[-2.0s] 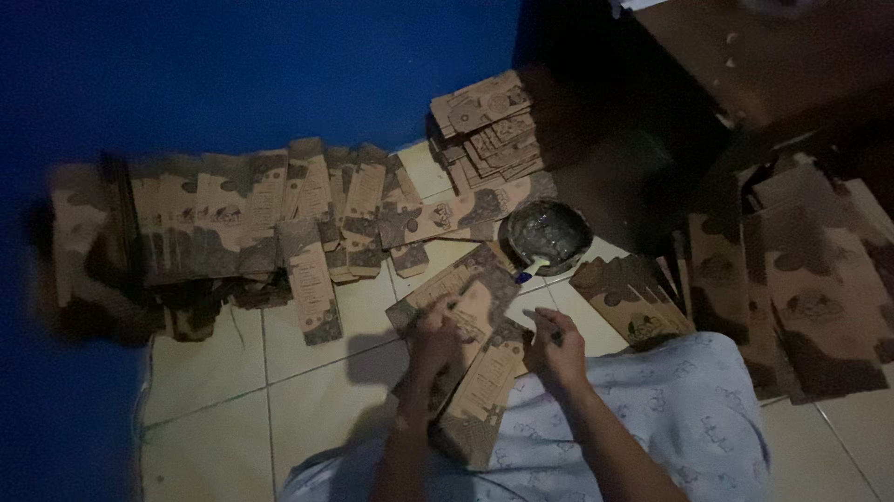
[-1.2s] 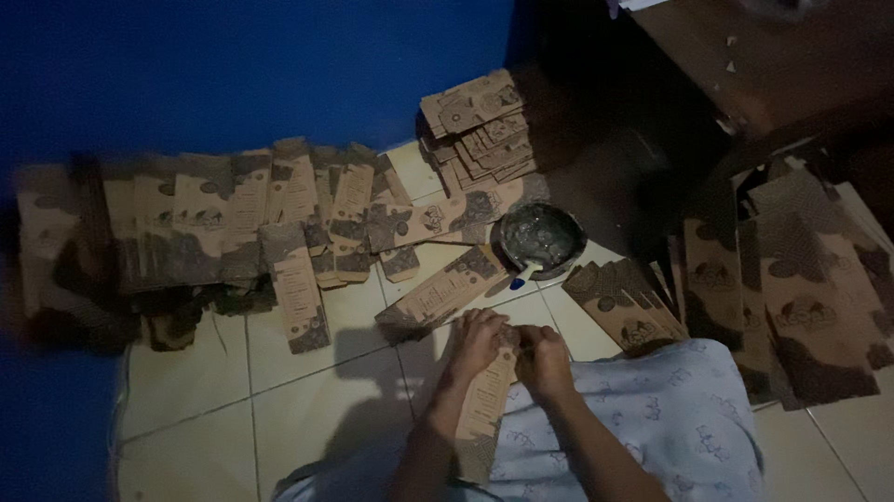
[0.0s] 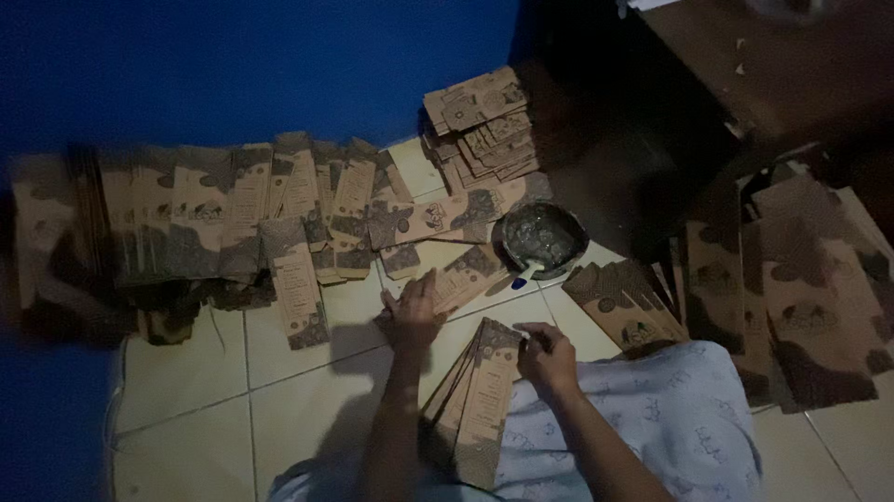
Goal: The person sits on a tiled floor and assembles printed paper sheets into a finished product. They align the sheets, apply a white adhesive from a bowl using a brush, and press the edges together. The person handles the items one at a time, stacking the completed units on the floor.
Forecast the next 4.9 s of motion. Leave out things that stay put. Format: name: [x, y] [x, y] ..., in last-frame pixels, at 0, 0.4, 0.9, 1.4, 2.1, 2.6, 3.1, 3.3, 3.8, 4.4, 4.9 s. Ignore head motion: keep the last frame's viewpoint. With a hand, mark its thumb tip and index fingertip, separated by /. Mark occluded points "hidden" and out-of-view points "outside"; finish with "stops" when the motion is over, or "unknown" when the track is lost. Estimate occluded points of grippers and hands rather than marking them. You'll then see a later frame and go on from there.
printed brown paper sleeve: [441, 293] [489, 388] [494, 403] [493, 398] hidden hidden hidden hidden hidden hidden hidden
stack of folded brown paper sleeves: [455, 400] hidden hidden hidden [468, 375] [457, 383] [458, 389] [457, 388] [463, 412] [482, 383] [482, 383]
left hand: [447, 314]/[429, 269] [505, 380]/[495, 312] [494, 351]/[504, 332] [502, 364]/[505, 333] [474, 356]/[471, 306] [467, 368]/[469, 351] [468, 380]/[465, 359] [469, 379]/[467, 357] [490, 400]/[496, 378] [453, 325]/[445, 296] [465, 343]/[447, 294]
right hand: [532, 343]/[521, 333] [523, 343]/[526, 341] [523, 351]/[523, 338] [517, 363]/[518, 353] [537, 342]/[531, 333] [523, 386]/[538, 386] [499, 438]/[509, 409] [509, 448]/[497, 397] [517, 455]/[496, 407] [512, 352]/[520, 348] [526, 322]/[523, 315]

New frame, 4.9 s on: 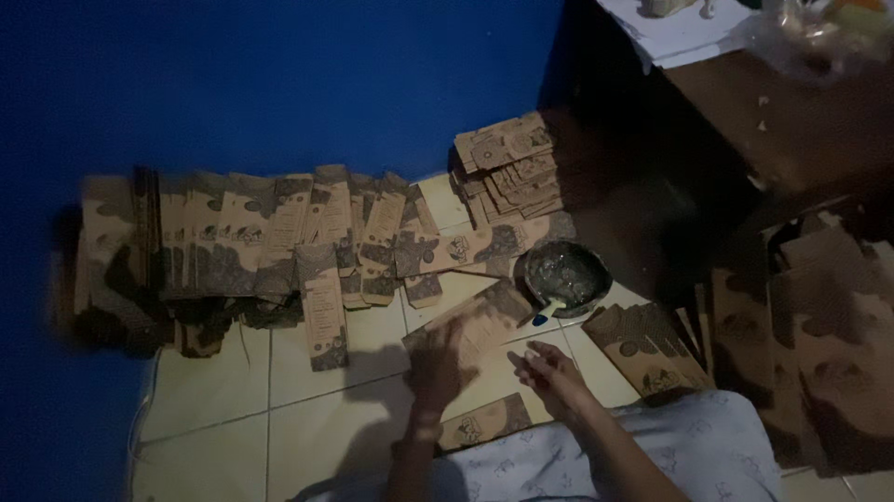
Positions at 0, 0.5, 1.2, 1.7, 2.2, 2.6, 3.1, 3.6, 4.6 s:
printed brown paper sleeve: [468, 328] [458, 395] [455, 397] [456, 397] [467, 389] hidden hidden hidden hidden
printed brown paper sleeve: hidden [460, 318] [460, 318] [460, 318] [463, 314] [480, 374] [465, 390] [463, 392] hidden
printed brown paper sleeve: hidden hidden hidden hidden hidden [462, 319] [462, 319] [462, 319] [480, 362]
left hand: [472, 373]/[456, 322] [504, 370]/[500, 330] [503, 370]/[506, 344] [501, 369]/[504, 340] [462, 332]/[447, 289] [488, 385]/[475, 327] [516, 366]/[520, 327] [514, 365]/[516, 337] [490, 391]/[477, 326]
right hand: [533, 355]/[531, 348] [523, 365]/[520, 343] [516, 370]/[514, 352] [519, 388]/[517, 366] [537, 359]/[532, 348] [528, 361]/[529, 357] [527, 366]/[535, 341] [524, 369]/[530, 364] [538, 351]/[540, 343]

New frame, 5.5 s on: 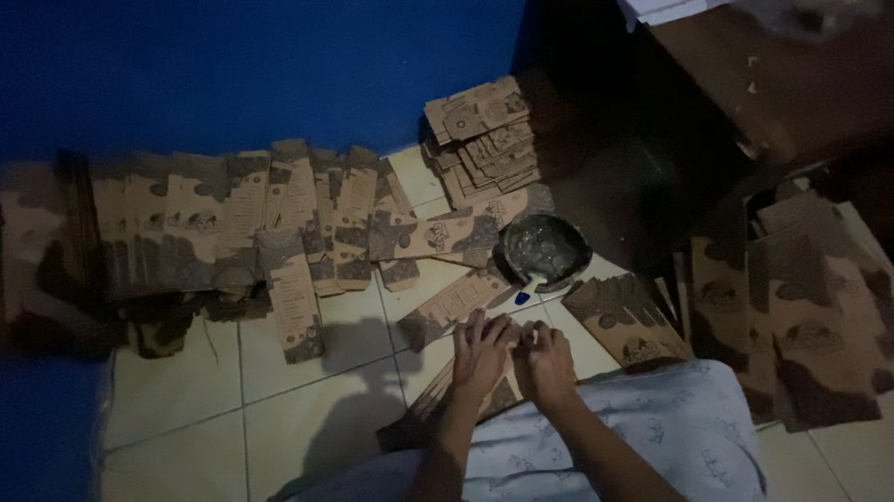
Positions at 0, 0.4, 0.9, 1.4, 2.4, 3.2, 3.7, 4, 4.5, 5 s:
printed brown paper sleeve: [455, 381] [471, 371] hidden hidden hidden hidden hidden hidden hidden hidden
printed brown paper sleeve: [454, 307] [454, 305] [474, 369] [464, 366] [462, 377] [456, 381] [460, 381] [462, 383] hidden hidden
stack of folded brown paper sleeves: hidden hidden hidden hidden hidden hidden hidden hidden [462, 379] [443, 349]
left hand: [502, 350]/[510, 322] [474, 324]/[470, 293] [476, 381]/[467, 324] [508, 349]/[515, 310] [503, 339]/[494, 314] [506, 351]/[515, 324] [511, 359]/[515, 333] [510, 354]/[517, 333] [491, 364]/[479, 325] [448, 354]/[452, 331]
right hand: [518, 354]/[522, 342] [528, 348]/[525, 336] [524, 334]/[524, 327] [522, 338]/[526, 338] [570, 320]/[560, 323] [529, 345]/[528, 327] [523, 356]/[527, 331] [520, 364]/[523, 340] [523, 360]/[525, 337] [533, 347]/[528, 331]

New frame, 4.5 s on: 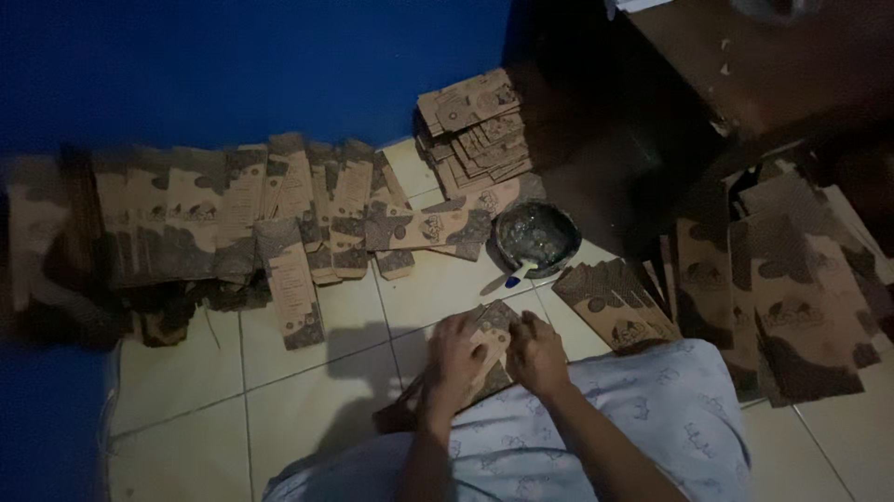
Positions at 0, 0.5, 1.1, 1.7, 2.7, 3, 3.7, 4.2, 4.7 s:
stack of folded brown paper sleeves: [454, 363] [436, 334] [423, 378] [430, 386] hidden hidden hidden hidden hidden
bundle of printed brown paper sleeves: [429, 229] [429, 229] [429, 229] [429, 229] [429, 229] [425, 239] [419, 232] [426, 283] [406, 326]
left hand: [482, 348]/[471, 311] [441, 339]/[445, 316] [479, 421]/[470, 405] [504, 434]/[478, 399] [409, 313]/[406, 315] [381, 283]/[377, 286] [406, 272]/[403, 271] [413, 283]/[410, 288] [389, 323]/[396, 317]
right hand: [513, 342]/[515, 320] [522, 330]/[518, 314] [471, 367]/[450, 329] [478, 379]/[468, 355] [447, 325]/[444, 298] [443, 262]/[444, 236] [449, 242]/[451, 227] [440, 280]/[449, 267] [443, 314]/[439, 301]

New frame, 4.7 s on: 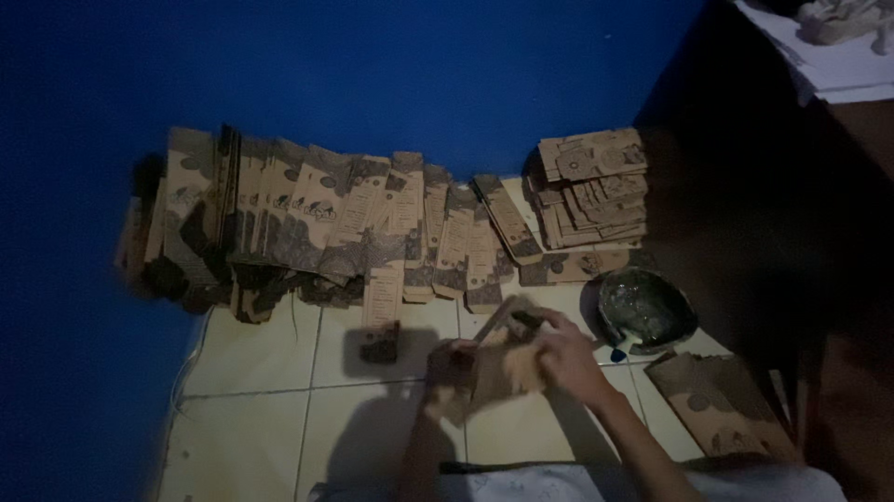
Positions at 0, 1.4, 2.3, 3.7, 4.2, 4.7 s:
bundle of printed brown paper sleeves: [496, 360] [449, 369] [454, 374] [449, 372] [451, 369] [457, 361]
printed brown paper sleeve: [584, 264] [519, 293] hidden hidden hidden hidden
thick bundle of printed brown paper sleeves: [478, 243] [478, 243] [483, 243] [484, 247] [492, 221] [476, 222]
left hand: [472, 350]/[478, 345] [454, 356]/[468, 351] [469, 366]/[487, 360] [464, 372]/[476, 354] [466, 368]/[482, 364] [466, 358]/[487, 350]
right hand: [544, 358]/[542, 344] [524, 318]/[520, 306] [498, 269]/[525, 246] [473, 284]/[499, 248] [485, 267]/[504, 236] [457, 254]/[482, 228]

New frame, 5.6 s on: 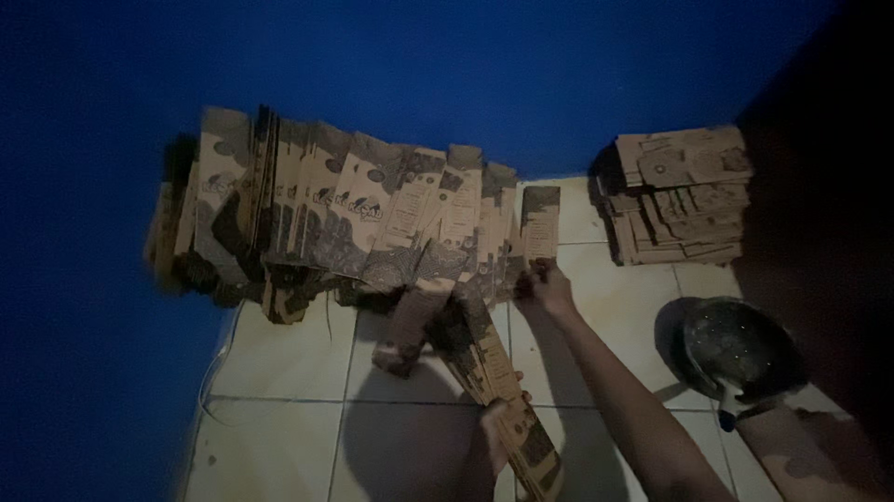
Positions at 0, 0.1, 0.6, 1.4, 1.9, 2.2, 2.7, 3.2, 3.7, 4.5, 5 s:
bundle of printed brown paper sleeves: [497, 393] [497, 390] [491, 389] [498, 403] [496, 412] [515, 420] [565, 465] [571, 475] [593, 441] [617, 476] [633, 484]
thick bundle of printed brown paper sleeves: [514, 248] [513, 244] [508, 243] [577, 290] [577, 302] [580, 347] [532, 421] [532, 421] [567, 457] outside outside
left hand: [505, 396]/[512, 377] [509, 390]/[518, 374] [501, 390]/[512, 376] [497, 388]/[521, 384] [512, 420]/[520, 394] [518, 412]/[538, 398] [525, 426]/[578, 447] [546, 473]/[555, 484] [541, 431]/[478, 399] [625, 494]/[600, 439] [577, 498]/[557, 426]
right hand: [531, 269]/[533, 260] [520, 266]/[525, 266] [512, 268]/[517, 280] [606, 321]/[624, 299] [601, 355]/[619, 330] [618, 405]/[627, 370] [629, 408]/[622, 395] [609, 429]/[611, 384] [608, 501]/[618, 409] outside/[650, 451] outside/[725, 470]

